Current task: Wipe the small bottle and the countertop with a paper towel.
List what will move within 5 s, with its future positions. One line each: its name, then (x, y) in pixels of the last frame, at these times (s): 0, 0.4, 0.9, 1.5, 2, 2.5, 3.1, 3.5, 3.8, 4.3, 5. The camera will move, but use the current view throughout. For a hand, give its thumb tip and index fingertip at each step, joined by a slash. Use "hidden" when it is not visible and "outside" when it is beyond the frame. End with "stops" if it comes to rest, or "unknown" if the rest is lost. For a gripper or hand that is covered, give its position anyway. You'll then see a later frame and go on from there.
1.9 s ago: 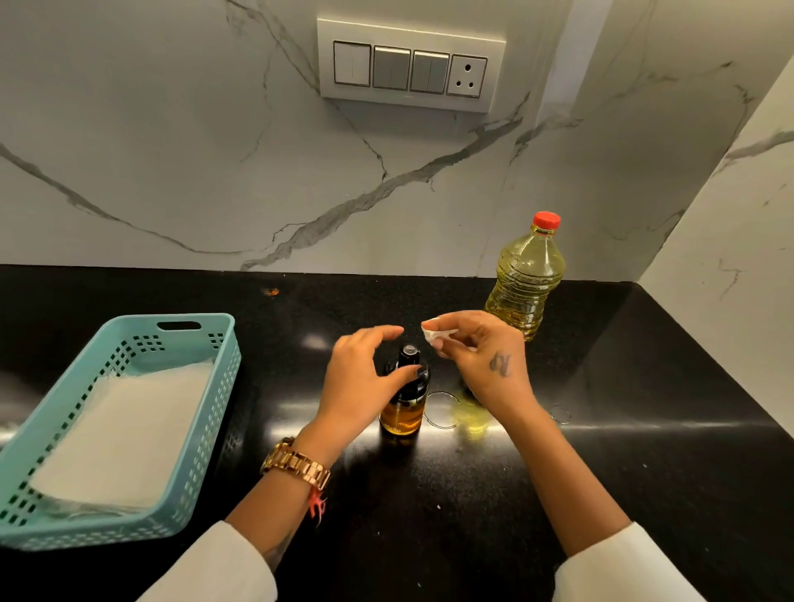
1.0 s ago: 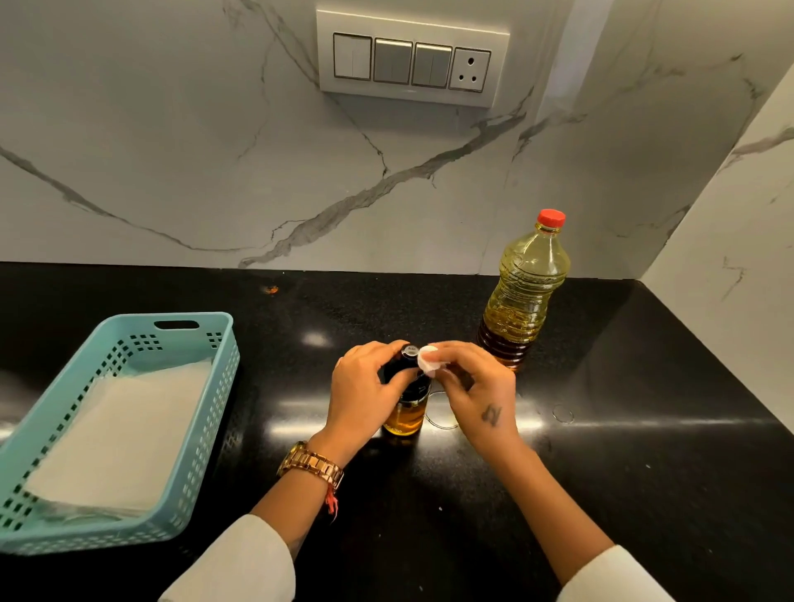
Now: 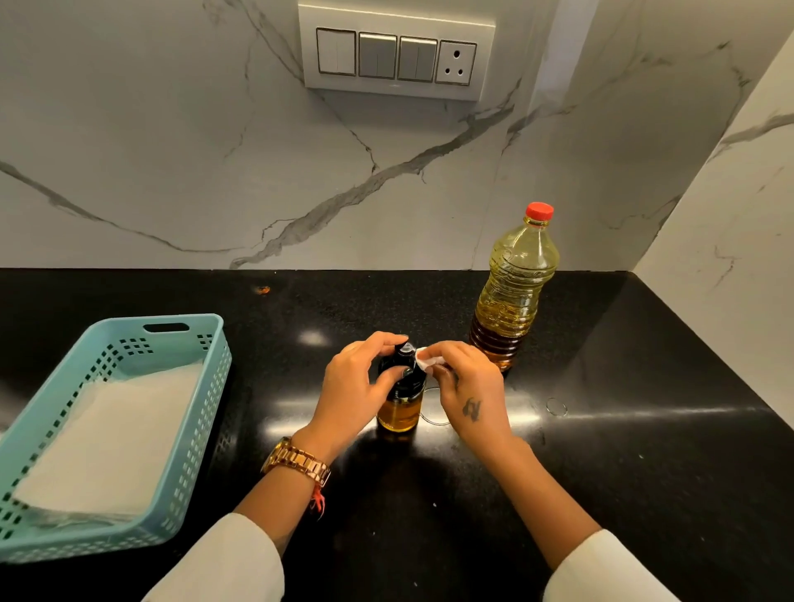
small oil bottle with black cap: (402, 392) (400, 391) (400, 391) (397, 387) (399, 388) (397, 387) (395, 383) (396, 383) (395, 383) (387, 382) (388, 381)
folded white paper towel: (428, 360) (429, 366) (428, 360) (426, 357) (423, 354) (415, 348) (417, 346) (425, 328) (417, 347) (415, 363) (419, 370)
left hand: (403, 371)/(406, 338) (397, 369)/(404, 335) (392, 368)/(403, 332) (391, 358)/(400, 328) (385, 361)/(403, 325) (398, 363)/(391, 346) (397, 360)/(389, 342) (393, 359)/(396, 320) (394, 358)/(396, 329) (379, 357)/(393, 321) (392, 353)/(395, 322)
right hand: (434, 363)/(422, 355) (441, 373)/(426, 363) (431, 361)/(422, 350) (424, 351)/(417, 342) (420, 351)/(411, 343) (413, 345)/(401, 336) (413, 341)/(402, 333) (430, 323)/(414, 316) (418, 346)/(403, 332) (420, 374)/(406, 360) (416, 373)/(409, 359)

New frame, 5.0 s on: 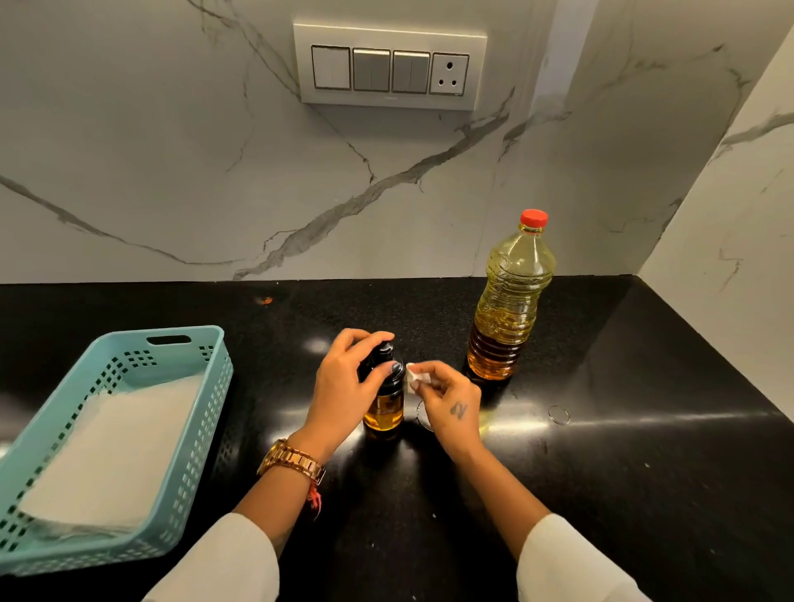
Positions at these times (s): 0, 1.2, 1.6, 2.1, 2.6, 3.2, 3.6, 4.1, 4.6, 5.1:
folded white paper towel: (417, 379) (413, 356) (413, 361) (415, 368) (414, 363) (412, 374) (407, 357) (408, 366) (409, 376) (410, 386)
right hand: (414, 382)/(407, 368) (408, 364)/(406, 342) (411, 371)/(405, 342) (410, 375)/(403, 354) (411, 372)/(408, 356) (408, 385)/(410, 375) (407, 367)/(398, 342) (408, 377)/(397, 349) (405, 381)/(396, 357) (408, 391)/(401, 365)

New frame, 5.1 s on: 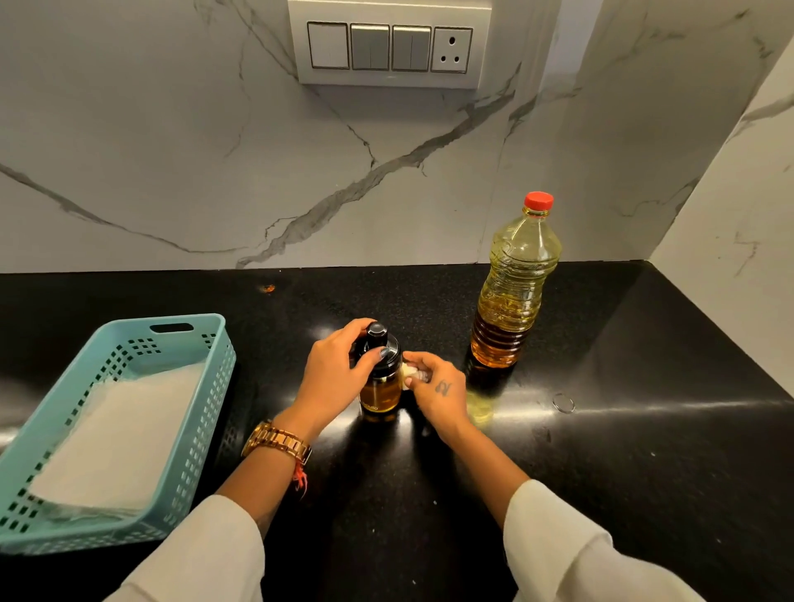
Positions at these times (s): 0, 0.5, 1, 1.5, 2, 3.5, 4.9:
folded white paper towel: (412, 374) (409, 375) (408, 380) (408, 388) (406, 393) (406, 390) (405, 373)
left hand: (380, 348)/(379, 320) (375, 351)/(382, 322) (391, 344)/(377, 313) (380, 354)/(380, 332) (370, 354)/(374, 322) (375, 358)/(378, 329) (378, 372)/(366, 321)
right hand: (410, 379)/(403, 353) (408, 379)/(395, 365) (408, 384)/(398, 367) (410, 390)/(390, 373) (407, 396)/(395, 382) (408, 390)/(396, 376) (406, 373)/(394, 357)

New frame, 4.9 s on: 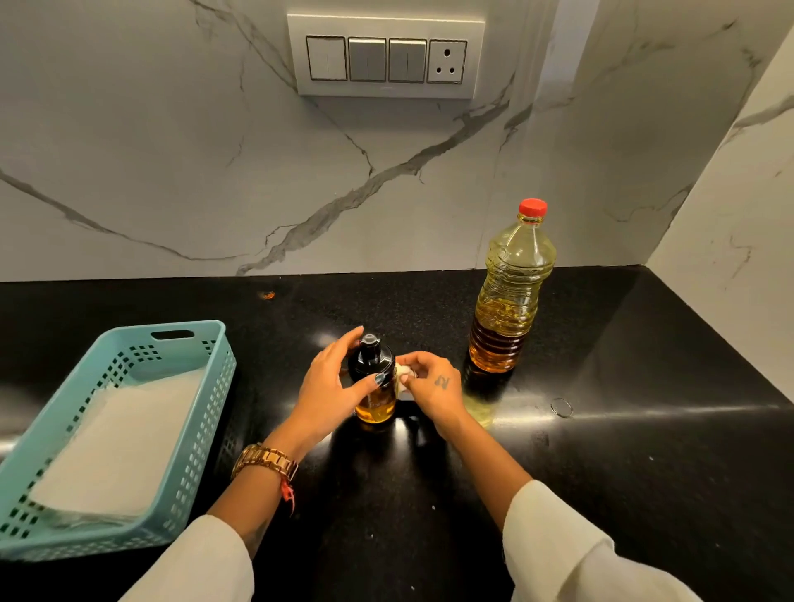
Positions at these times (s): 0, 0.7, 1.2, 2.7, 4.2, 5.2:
small oil bottle with black cap: (373, 381) (371, 382) (375, 386) (375, 349) (395, 340) (422, 328)
folded white paper towel: (403, 379) (405, 391) (404, 370) (410, 390) (419, 405) (475, 418)
left hand: (377, 377)/(364, 327) (382, 378)/(367, 333) (374, 388)/(373, 344) (404, 365)/(374, 326) (409, 367)/(401, 315) (424, 347)/(435, 308)
right hand: (405, 378)/(393, 363) (405, 390)/(395, 372) (406, 377)/(392, 361) (406, 402)/(406, 376) (419, 421)/(412, 397) (474, 437)/(463, 411)

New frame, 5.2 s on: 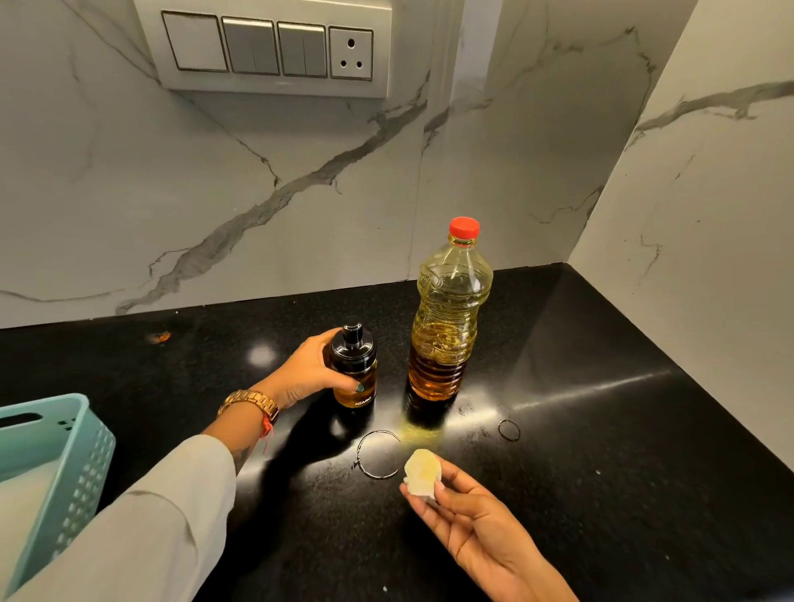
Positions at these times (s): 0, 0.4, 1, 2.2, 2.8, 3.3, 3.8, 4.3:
folded white paper towel: (422, 473) (410, 474) (367, 493) (344, 444) (358, 486) (374, 489) (361, 499) (352, 504)
left hand: (358, 387)/(367, 339) (350, 373)/(326, 312) (366, 485)/(375, 467) (307, 526)/(272, 461) (330, 525)/(290, 453) (330, 531)/(278, 453) (328, 538)/(270, 454) (337, 547)/(275, 455)
right hand: (423, 500)/(408, 465) (412, 497)/(397, 467) (378, 495)/(383, 472) (358, 454)/(343, 440) (382, 498)/(356, 484) (391, 495)/(377, 494) (383, 503)/(362, 500) (377, 512)/(354, 504)

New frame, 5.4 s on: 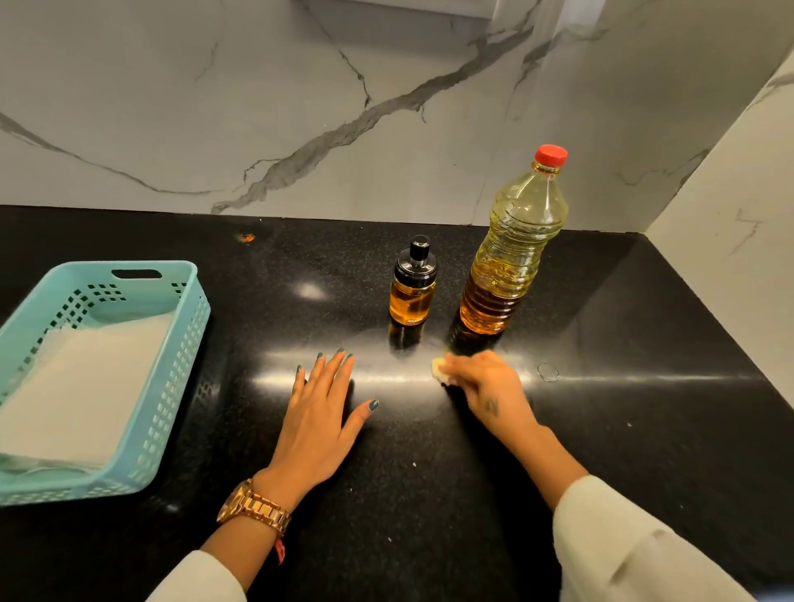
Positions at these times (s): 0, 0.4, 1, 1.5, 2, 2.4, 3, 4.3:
folded white paper towel: (442, 370) (445, 396) (480, 365) (505, 368) (525, 369) (515, 403) (555, 388) (520, 351)
left hand: (370, 401)/(348, 349) (380, 399)/(363, 349) (396, 404)/(379, 353) (411, 403)/(396, 350) (415, 402)/(401, 350) (421, 400)/(406, 348) (429, 404)/(416, 348) (457, 409)/(439, 352)
right hand: (461, 384)/(445, 369) (456, 412)/(443, 398) (490, 375)/(481, 369) (512, 374)/(503, 361) (538, 380)/(525, 368) (535, 427)/(516, 409) (565, 410)/(551, 393) (526, 360)/(518, 349)

